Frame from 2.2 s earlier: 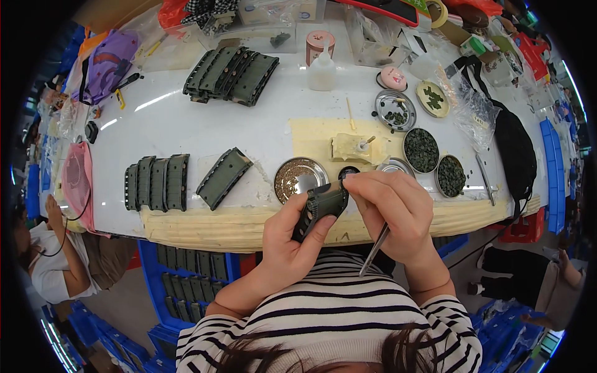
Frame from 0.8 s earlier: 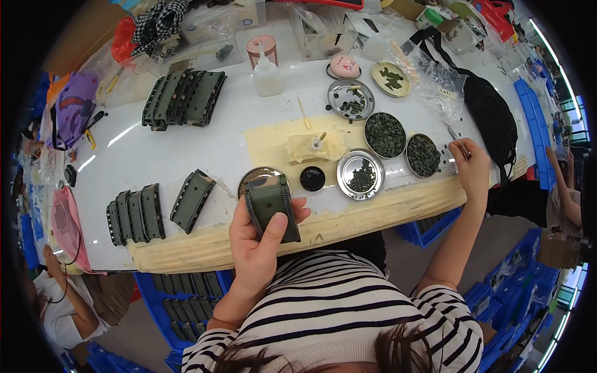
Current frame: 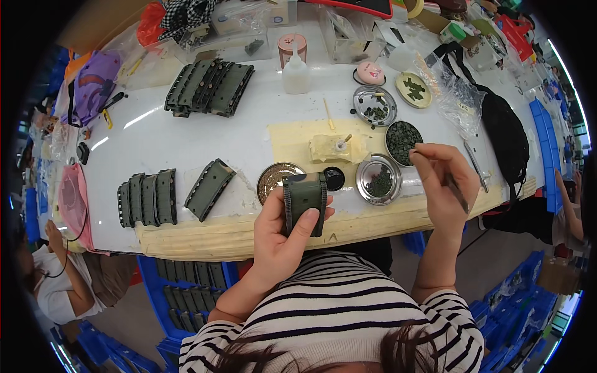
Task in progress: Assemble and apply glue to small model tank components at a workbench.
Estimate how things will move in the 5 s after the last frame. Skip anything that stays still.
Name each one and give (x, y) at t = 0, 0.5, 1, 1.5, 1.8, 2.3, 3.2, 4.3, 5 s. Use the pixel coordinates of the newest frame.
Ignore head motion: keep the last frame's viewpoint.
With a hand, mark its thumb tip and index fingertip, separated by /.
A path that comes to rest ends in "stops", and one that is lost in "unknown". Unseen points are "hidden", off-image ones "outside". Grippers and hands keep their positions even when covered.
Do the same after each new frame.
green model tank hull: (305, 201) (305, 206) (302, 214) (305, 215) (310, 217) (314, 217) (319, 214) (309, 208) (311, 212)
metal tweezers: (454, 189) (396, 235) (352, 247) (342, 261) (350, 254) (354, 249) (440, 159) (479, 164) (405, 203)
left hand: (312, 211)/(310, 188) (316, 215)/(306, 190) (312, 217)/(306, 182) (313, 216)/(307, 177) (310, 222)/(309, 180) (313, 227)/(313, 183) (324, 226)/(320, 199) (315, 220)/(312, 193) (317, 222)/(314, 195)
right hand: (416, 159)/(420, 151) (334, 200)/(328, 187) (319, 202)/(317, 185) (323, 212)/(314, 190) (321, 206)/(318, 186) (335, 205)/(322, 186) (431, 145)/(431, 139) (463, 151)/(465, 149) (350, 195)/(345, 177)

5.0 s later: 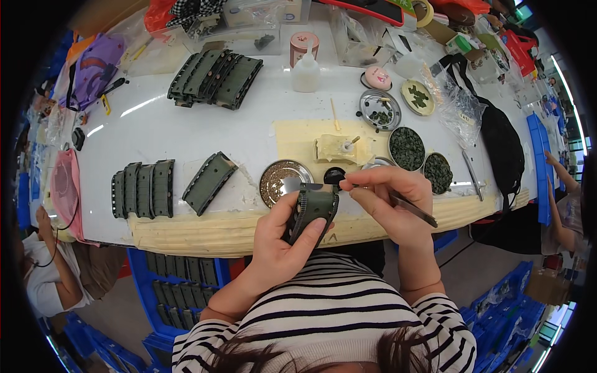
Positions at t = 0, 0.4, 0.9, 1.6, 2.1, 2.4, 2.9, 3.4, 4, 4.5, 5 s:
green model tank hull: (314, 211) (315, 212) (317, 214) (314, 218) (314, 219) (317, 219) (316, 220) (317, 221) (315, 210) (309, 219) (312, 223)
metal tweezers: (409, 206) (406, 212) (394, 202) (367, 242) (362, 252) (362, 252) (376, 250) (358, 259) (417, 262) (380, 245) (366, 256)
left hand: (320, 221)/(318, 194) (317, 223)/(315, 199) (324, 225)/(315, 199) (325, 228)/(318, 197) (322, 223)/(319, 188) (315, 224)/(319, 186) (314, 228)/(321, 184) (312, 229)/(319, 184) (319, 224)/(317, 195) (269, 198)/(328, 195) (279, 203)/(324, 200)
right hand: (355, 196)/(351, 177) (347, 199)/(348, 187) (344, 195)/(342, 186) (330, 201)/(333, 189) (329, 210)/(329, 194) (328, 210)/(330, 194) (326, 216)/(331, 200) (322, 217)/(328, 200) (432, 262)/(362, 204) (338, 223)/(335, 185) (320, 225)/(313, 195)

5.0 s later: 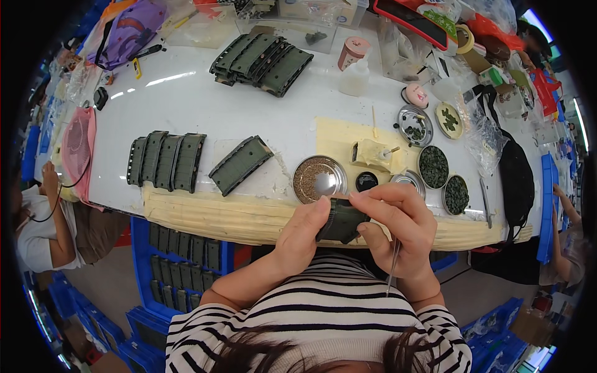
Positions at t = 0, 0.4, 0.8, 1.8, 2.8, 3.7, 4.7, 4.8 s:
green model tank hull: (342, 221) (346, 218) (345, 221) (328, 209) (322, 216) (324, 218) (334, 226) (333, 226)
metal tweezers: (395, 258) (427, 249) (403, 239) (454, 206) (410, 176) (414, 175) (416, 193) (415, 193)
thin glue applicator stick: (393, 150) (393, 150) (393, 150) (393, 150) (393, 151) (391, 152) (372, 184) (371, 184)
left hand: (315, 197)/(356, 201) (320, 199)/(365, 200) (321, 200)/(363, 205) (284, 177)/(352, 192) (303, 176)/(340, 190) (306, 176)/(342, 190) (319, 184)/(362, 196) (319, 184)/(363, 195)
right hand: (354, 223)/(356, 193) (461, 297)/(404, 222) (364, 247)/(369, 213) (453, 207)/(433, 191) (391, 154)/(399, 146) (399, 155)/(404, 150) (380, 177)/(384, 170) (379, 176)/(383, 170)

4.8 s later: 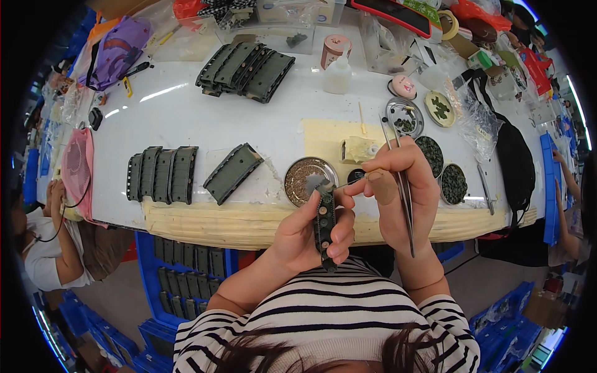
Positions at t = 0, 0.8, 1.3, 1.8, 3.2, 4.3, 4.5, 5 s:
green model tank hull: (326, 226) (334, 208) (325, 205) (328, 210) stops
metal tweezers: (403, 186) (412, 171) (428, 198) (409, 192) (408, 189) (414, 188) (405, 186) (420, 184)
thin glue applicator stick: (356, 181) (384, 146) (388, 175) (368, 194) (366, 192) (377, 181) (369, 187) (376, 174)
left hand: (308, 185)/(353, 193) (307, 185)/(348, 178) (340, 217)/(335, 180) (344, 221)/(338, 184) (343, 220)/(340, 186) (340, 217)/(341, 190) stops
right hand: (365, 173)/(368, 166) (391, 144)/(399, 143) (390, 185)/(399, 174) (369, 184)/(379, 179) (379, 178)/(379, 176) (381, 167)/(386, 165) (381, 168)/(374, 170) (393, 156)/(388, 160)

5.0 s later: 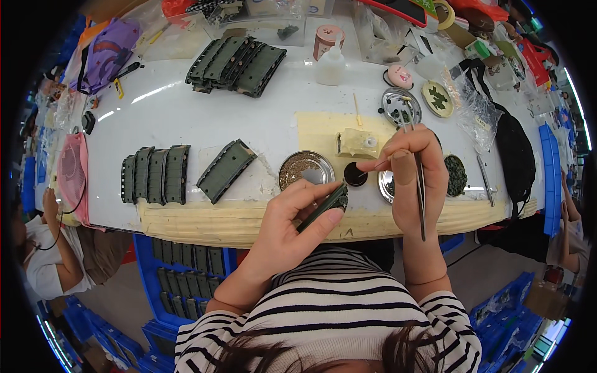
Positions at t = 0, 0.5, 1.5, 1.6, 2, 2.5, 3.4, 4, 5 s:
green model tank hull: (326, 205) (321, 202) (331, 209) (330, 210) (334, 212) (324, 209) (318, 216) (197, 188) (183, 166)
metal tweezers: (419, 177) (394, 164) (408, 191) (407, 192) (409, 200) (425, 203) (389, 224) (399, 217) (412, 212)
left hand: (336, 214)/(336, 186) (331, 211)/(331, 183) (321, 209)/(340, 198) (321, 210)/(340, 199) (325, 213)/(343, 203) (287, 188)/(345, 185) (284, 195)/(342, 187) (228, 192)/(197, 168) (210, 169)/(185, 146)
right hand: (390, 148)/(386, 153) (374, 138)/(384, 119) (361, 198)/(355, 183) (359, 198)/(354, 185) (361, 205)/(357, 192) (377, 223)/(392, 191) (336, 229)/(368, 219) (351, 226)/(381, 209) (364, 220)/(395, 205)

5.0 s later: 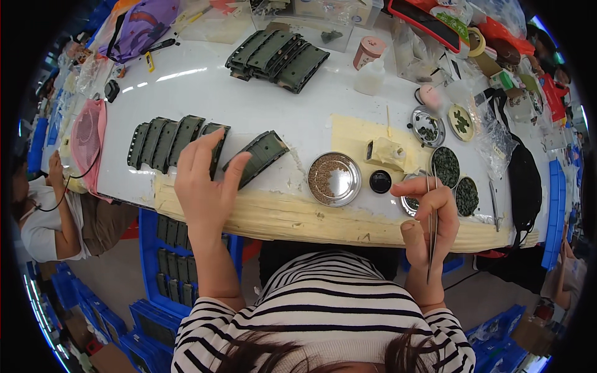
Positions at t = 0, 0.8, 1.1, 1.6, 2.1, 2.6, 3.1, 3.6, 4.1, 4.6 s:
green model tank hull: (257, 159) (347, 228) (354, 228) (354, 221) (344, 217) (333, 203) (349, 207) (351, 211) (352, 212) (366, 220)
metal tweezers: (433, 222) (400, 232) (440, 227) (454, 223) (450, 210) (444, 195) (443, 194) (444, 196) (445, 195) (436, 225)
left hand: (239, 155)/(218, 128) (354, 250)/(356, 211) (359, 242)/(365, 220) (357, 237)/(361, 210) (338, 222)/(334, 186) (325, 201)/(336, 165) (346, 200)/(356, 195) (348, 200)/(356, 209) (353, 202)/(358, 209) (366, 200)/(370, 216)
right hand: (389, 224)/(417, 214) (363, 233)/(389, 228) (395, 244)/(426, 222) (475, 243)/(433, 199) (427, 198)/(427, 193) (422, 189)/(421, 187) (422, 188)/(419, 187) (422, 189)/(420, 187) (422, 189)/(420, 187) (384, 235)/(391, 210)

